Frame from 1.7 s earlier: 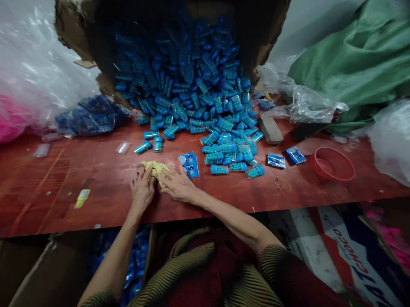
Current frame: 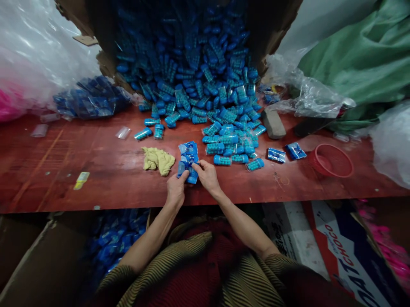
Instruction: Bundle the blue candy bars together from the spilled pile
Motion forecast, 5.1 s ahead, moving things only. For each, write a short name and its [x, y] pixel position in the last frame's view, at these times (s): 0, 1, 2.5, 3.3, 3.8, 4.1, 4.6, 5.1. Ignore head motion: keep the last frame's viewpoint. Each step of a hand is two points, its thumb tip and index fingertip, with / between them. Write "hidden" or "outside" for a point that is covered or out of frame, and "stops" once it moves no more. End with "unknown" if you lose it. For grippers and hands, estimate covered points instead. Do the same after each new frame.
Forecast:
blue printed label sleeve: [190, 174] [191, 166] [199, 169] [199, 171] [197, 173] stops
blue-capped candy bottle: [222, 160] [222, 160] [222, 160] [222, 160] [222, 160] [221, 160] [219, 155] [216, 168]
left hand: [191, 170]/[189, 172] [192, 165]/[188, 166] [197, 167]/[197, 172] [196, 171]/[198, 174] [193, 173]/[193, 176] [192, 174]/[193, 180] stops
right hand: [193, 164]/[193, 169] [201, 163]/[201, 155] [206, 162]/[206, 175] [205, 177]/[201, 162] [205, 171]/[200, 163] [221, 165]/[218, 158] [217, 160]/[214, 150] [219, 168]/[217, 155]

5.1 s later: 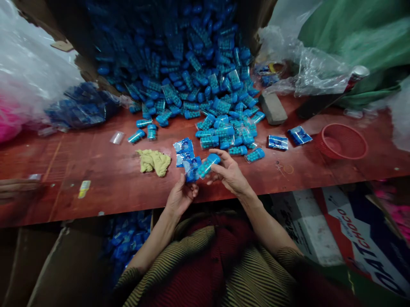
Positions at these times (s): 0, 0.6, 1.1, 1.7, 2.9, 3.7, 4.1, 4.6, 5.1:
blue-capped candy bottle: [208, 165] [206, 169] [206, 172] [205, 171] [205, 176] [201, 179] [205, 173] [204, 173] [198, 175]
left hand: [185, 172]/[191, 178] [183, 173]/[189, 176] [182, 173]/[187, 177] [181, 170]/[186, 174] [182, 169]/[186, 174] [179, 168]/[183, 171] [179, 169]/[183, 172] [181, 171]/[186, 177] [187, 170]/[189, 170]
right hand: [210, 166]/[209, 151] [208, 175]/[211, 159] [207, 179]/[213, 163] [206, 180]/[213, 164] [207, 185]/[214, 170] [204, 189]/[207, 177] [209, 178]/[215, 165] [208, 177]/[214, 164] [200, 182]/[206, 170]

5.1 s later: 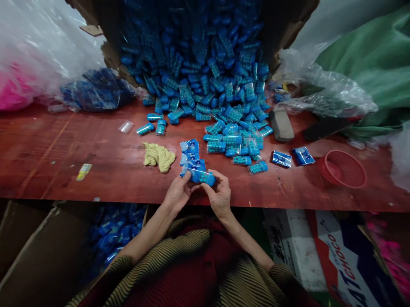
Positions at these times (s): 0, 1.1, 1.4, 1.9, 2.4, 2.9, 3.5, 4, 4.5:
blue printed label sleeve: [190, 174] [195, 178] [194, 179] [192, 181] [192, 182] [193, 179] [193, 178] [194, 182] [196, 181]
blue-capped candy bottle: [202, 177] [196, 180] [195, 180] [193, 182] [194, 183] [194, 180] [195, 179] [195, 182] [196, 182]
left hand: [192, 171]/[193, 171] [199, 182]/[206, 176] [198, 179]/[203, 180] [199, 180]/[201, 181] [198, 182]/[202, 181] [198, 176]/[204, 176] [195, 175]/[202, 177] [196, 174]/[193, 177] [197, 174]/[196, 178]
right hand: [203, 185]/[210, 174] [202, 194]/[197, 171] [202, 186]/[198, 173] [200, 189]/[202, 167] [199, 193]/[203, 167] [200, 189]/[201, 168] [200, 186]/[198, 175] [200, 186]/[199, 177] [201, 186]/[203, 174]

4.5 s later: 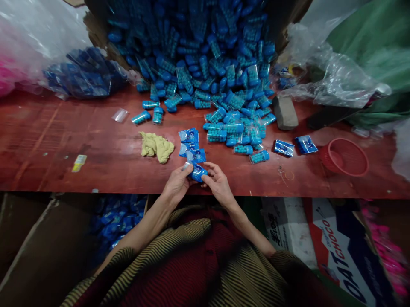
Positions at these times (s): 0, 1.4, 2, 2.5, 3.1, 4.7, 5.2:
blue printed label sleeve: [195, 171] [191, 171] [194, 172] [195, 173] [194, 172] [195, 169] [187, 176]
left hand: [197, 164]/[196, 167] [192, 163]/[189, 161] [191, 162]/[194, 166] [193, 164]/[192, 169] [198, 166]/[197, 165] [185, 164]/[191, 161] [175, 166]/[182, 166]
right hand: [201, 176]/[203, 164] [200, 176]/[196, 168] [200, 173]/[200, 168] [203, 174]/[200, 168] [198, 180]/[199, 171] [199, 176]/[197, 168] [194, 179]/[192, 174]

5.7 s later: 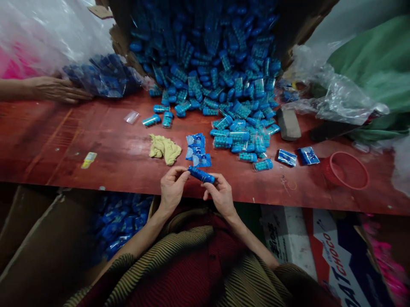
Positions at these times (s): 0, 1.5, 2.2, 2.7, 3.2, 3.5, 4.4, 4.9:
left hand: [188, 172]/[187, 172] [186, 172]/[185, 178] [187, 171]/[186, 176] [185, 171]/[186, 176] [193, 172]/[192, 173] [187, 167]/[188, 171] [192, 163]/[190, 169] [197, 161]/[196, 161]
right hand: [204, 183]/[205, 177] [202, 186]/[203, 180] [207, 185]/[208, 174] [207, 181]/[208, 178] [216, 173]/[215, 170] [212, 176]/[211, 173] [207, 181]/[205, 172] [211, 174]/[207, 169]

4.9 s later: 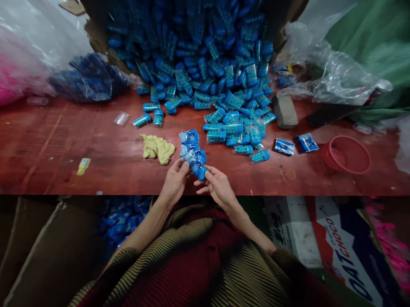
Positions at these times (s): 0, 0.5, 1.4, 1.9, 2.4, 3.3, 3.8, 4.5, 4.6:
left hand: [187, 160]/[189, 159] [195, 160]/[197, 160] [200, 165]/[202, 162] [201, 169]/[203, 160] [202, 169]/[202, 161] [204, 168]/[207, 166] [203, 169]/[202, 166] [196, 164]/[195, 161] [196, 164]/[195, 162]
right hand: [203, 171]/[200, 166] [199, 178]/[204, 162] [201, 184]/[204, 148] [206, 177]/[205, 149] [206, 176]/[204, 150] [209, 169]/[203, 152] [202, 173]/[200, 166] [198, 174]/[198, 161] [198, 172]/[197, 163]

